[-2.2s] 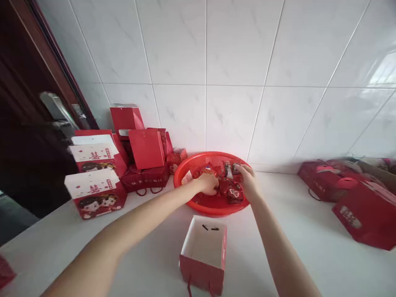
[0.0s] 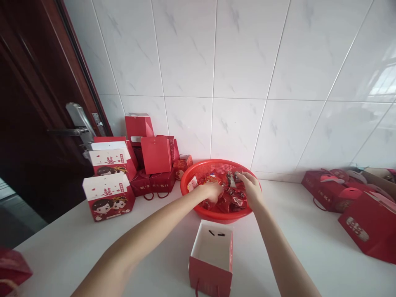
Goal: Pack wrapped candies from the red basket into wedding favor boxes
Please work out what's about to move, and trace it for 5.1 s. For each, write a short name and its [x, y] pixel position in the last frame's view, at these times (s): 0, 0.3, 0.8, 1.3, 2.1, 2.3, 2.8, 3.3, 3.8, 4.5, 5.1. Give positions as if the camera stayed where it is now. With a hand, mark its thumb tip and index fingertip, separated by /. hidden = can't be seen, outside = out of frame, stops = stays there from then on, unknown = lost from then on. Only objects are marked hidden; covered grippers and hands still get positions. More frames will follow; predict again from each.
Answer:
small red wrapped candy: hidden hidden [222, 183] [219, 175] [216, 185] [216, 185] [216, 186] [221, 183] stops
red bride-and-groom snack packet: [234, 179] [234, 180] [235, 182] [235, 190] [232, 208] [232, 209] [233, 210] [234, 206] stops
right hand: [235, 172]/[237, 177] [234, 171]/[236, 177] [234, 171]/[235, 175] [228, 173]/[225, 170] [220, 185]/[217, 191] [223, 185]/[219, 195] [223, 185]/[221, 197] [225, 182]/[223, 191] [224, 183]/[222, 193] stops

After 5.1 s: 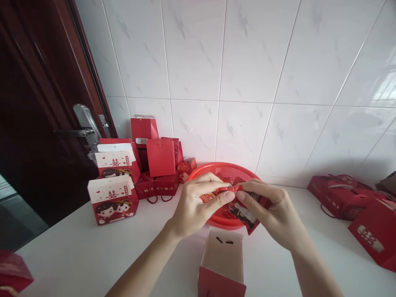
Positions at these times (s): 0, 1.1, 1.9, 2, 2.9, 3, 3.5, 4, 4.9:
left hand: [234, 194]/[238, 190] [227, 182]/[228, 196] [235, 191]/[226, 203] [234, 189]/[217, 204] [233, 196]/[239, 182] [235, 197]/[241, 185] [234, 197]/[236, 182] [237, 197]/[238, 186] [233, 191]/[236, 186]
right hand: [237, 191]/[232, 200] [239, 189]/[239, 203] [239, 189]/[239, 201] [239, 189]/[238, 202] [240, 189]/[241, 203] [240, 189]/[242, 204] [238, 190]/[239, 204] stops

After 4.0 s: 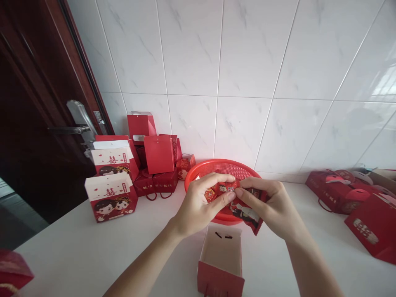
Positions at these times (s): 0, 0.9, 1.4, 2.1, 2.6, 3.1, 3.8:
left hand: [235, 193]/[237, 182] [231, 187]/[234, 182] [234, 190]/[229, 179] [232, 188]/[236, 183] [235, 194]/[235, 179] [234, 189]/[235, 184] [229, 186]/[232, 176]
right hand: [235, 187]/[236, 202] [235, 188]/[237, 202] [234, 186]/[234, 196] [236, 186]/[234, 195] [237, 185]/[236, 196] [233, 187]/[233, 199] [238, 183]/[235, 193]

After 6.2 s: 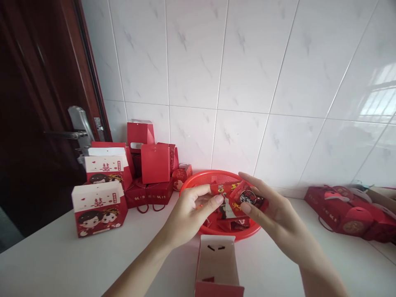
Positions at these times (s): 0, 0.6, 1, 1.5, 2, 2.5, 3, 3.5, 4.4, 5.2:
red bride-and-groom snack packet: [226, 204] [225, 198] [224, 194] [230, 191] [229, 188] [235, 191] [237, 195] [232, 196] [214, 175] [220, 187]
red candy with black label: [249, 198] [257, 195] [256, 197] [255, 201] [258, 203] [259, 200] hidden hidden [245, 189] [227, 198]
left hand: [226, 196]/[228, 205] [220, 193]/[215, 204] [221, 190]/[222, 195] [232, 204]/[234, 195] [231, 202]/[235, 194] [231, 206]/[233, 212] [232, 213]/[235, 215] [230, 201]/[229, 211] [215, 182]/[212, 185] [221, 190]/[219, 204]
right hand: [243, 200]/[237, 174] [247, 194]/[241, 181] [237, 197]/[238, 216] [238, 195]/[242, 211] [236, 198]/[237, 212] [239, 193]/[246, 212] [241, 190]/[255, 213] [238, 193]/[255, 214] [245, 194]/[243, 177] [232, 204]/[231, 192]

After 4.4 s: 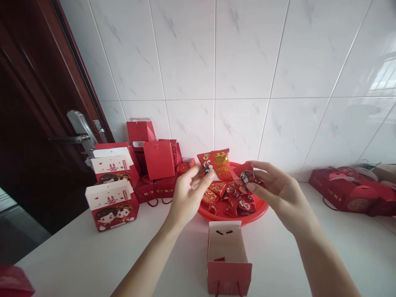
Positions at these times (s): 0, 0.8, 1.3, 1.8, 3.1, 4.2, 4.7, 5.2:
red bride-and-groom snack packet: [216, 166] [222, 177] [223, 179] stops
red candy with black label: [247, 177] [230, 187] [231, 186] [231, 184] [234, 186] [233, 184] stops
left hand: [217, 173]/[215, 176] [223, 180]/[223, 193] [222, 179]/[220, 193] [225, 181]/[217, 202] [222, 178]/[208, 198] [223, 180]/[213, 201] stops
right hand: [247, 181]/[244, 166] [235, 192]/[233, 181] [238, 187]/[242, 198] [237, 186]/[241, 198] [231, 190]/[244, 207] [234, 192]/[242, 208] [234, 186]/[243, 202] [235, 185]/[237, 196]

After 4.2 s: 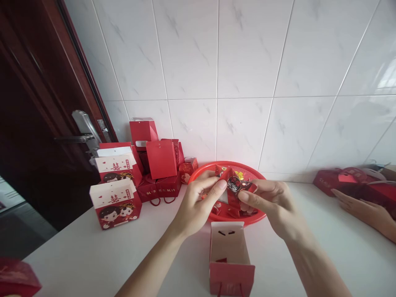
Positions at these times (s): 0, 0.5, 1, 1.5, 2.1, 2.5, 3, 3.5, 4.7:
red bride-and-groom snack packet: [228, 182] [227, 182] [226, 182] [229, 181] [229, 184] [229, 185] [230, 185] [230, 177] [240, 191]
red candy with black label: [236, 185] [233, 187] [233, 185] [233, 194] [236, 188] [235, 181] [238, 187] [243, 190] [233, 257]
left hand: [225, 181]/[215, 201] [226, 182]/[214, 202] [225, 181]/[212, 202] [230, 185]/[232, 197] [227, 180]/[212, 203] [225, 180]/[215, 202] [227, 183]/[212, 205] [229, 186]/[234, 184] [231, 220]/[229, 186]
right hand: [237, 193]/[245, 209] [237, 187]/[246, 203] [238, 186]/[240, 197] [236, 194]/[238, 205] [243, 186]/[246, 194] [235, 195]/[237, 204] [236, 201]/[234, 203] [245, 188]/[244, 189] [241, 187]/[244, 187]

